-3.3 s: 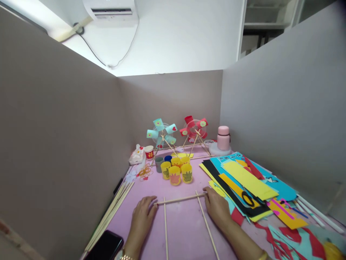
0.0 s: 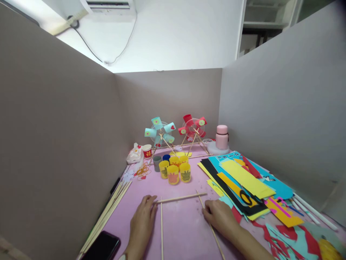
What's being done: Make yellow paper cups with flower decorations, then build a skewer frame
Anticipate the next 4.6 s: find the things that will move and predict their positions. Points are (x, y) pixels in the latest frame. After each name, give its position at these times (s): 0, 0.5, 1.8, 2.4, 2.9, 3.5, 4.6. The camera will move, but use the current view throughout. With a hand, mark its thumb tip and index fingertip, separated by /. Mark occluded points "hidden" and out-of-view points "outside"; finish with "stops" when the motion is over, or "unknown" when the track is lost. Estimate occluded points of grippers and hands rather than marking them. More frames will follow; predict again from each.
wooden skewer: (208, 220) (209, 221) (218, 231) (211, 220) (210, 220) (211, 222) (214, 226)
left hand: (154, 205)/(157, 199) (154, 205)/(159, 204) (155, 204)/(159, 198) (155, 203)/(156, 211) (158, 208)/(159, 216) (158, 209)/(158, 216) (165, 219)/(162, 232)

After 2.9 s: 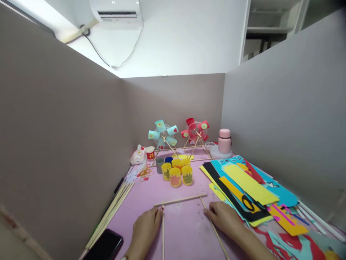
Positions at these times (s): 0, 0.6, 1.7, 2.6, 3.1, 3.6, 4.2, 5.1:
wooden skewer: (163, 229) (163, 232) (165, 230) hidden hidden hidden (164, 242) (162, 232)
wooden skewer: (212, 224) (212, 225) (216, 231) (213, 223) (213, 223) (215, 224) (220, 233) (214, 231)
left hand: (161, 209)/(161, 217) (160, 210)/(160, 217) (167, 220)/(163, 233) unknown

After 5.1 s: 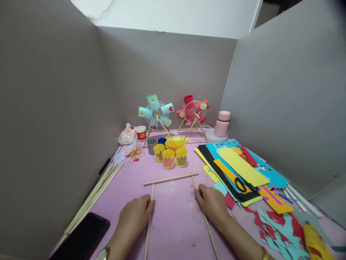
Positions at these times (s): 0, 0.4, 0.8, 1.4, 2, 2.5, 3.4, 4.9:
wooden skewer: (150, 214) (151, 215) (152, 215) (151, 206) (151, 206) (152, 208) (151, 204) (151, 203)
wooden skewer: (203, 209) (202, 208) (202, 206) (200, 202) (200, 202) (199, 199) stops
left hand: (153, 199)/(150, 210) (151, 201)/(150, 211) (152, 198)/(150, 209) (147, 183)/(149, 183) (149, 181)/(151, 181) (154, 184)/(151, 194) (153, 186)/(151, 195) (145, 180)/(146, 175)
right hand: (198, 189)/(200, 196) (197, 189)/(200, 197) (197, 186)/(201, 195) (201, 176)/(196, 173) (201, 174)/(197, 176) (194, 181)/(199, 189) (196, 183)/(199, 190) (200, 175)/(198, 174)

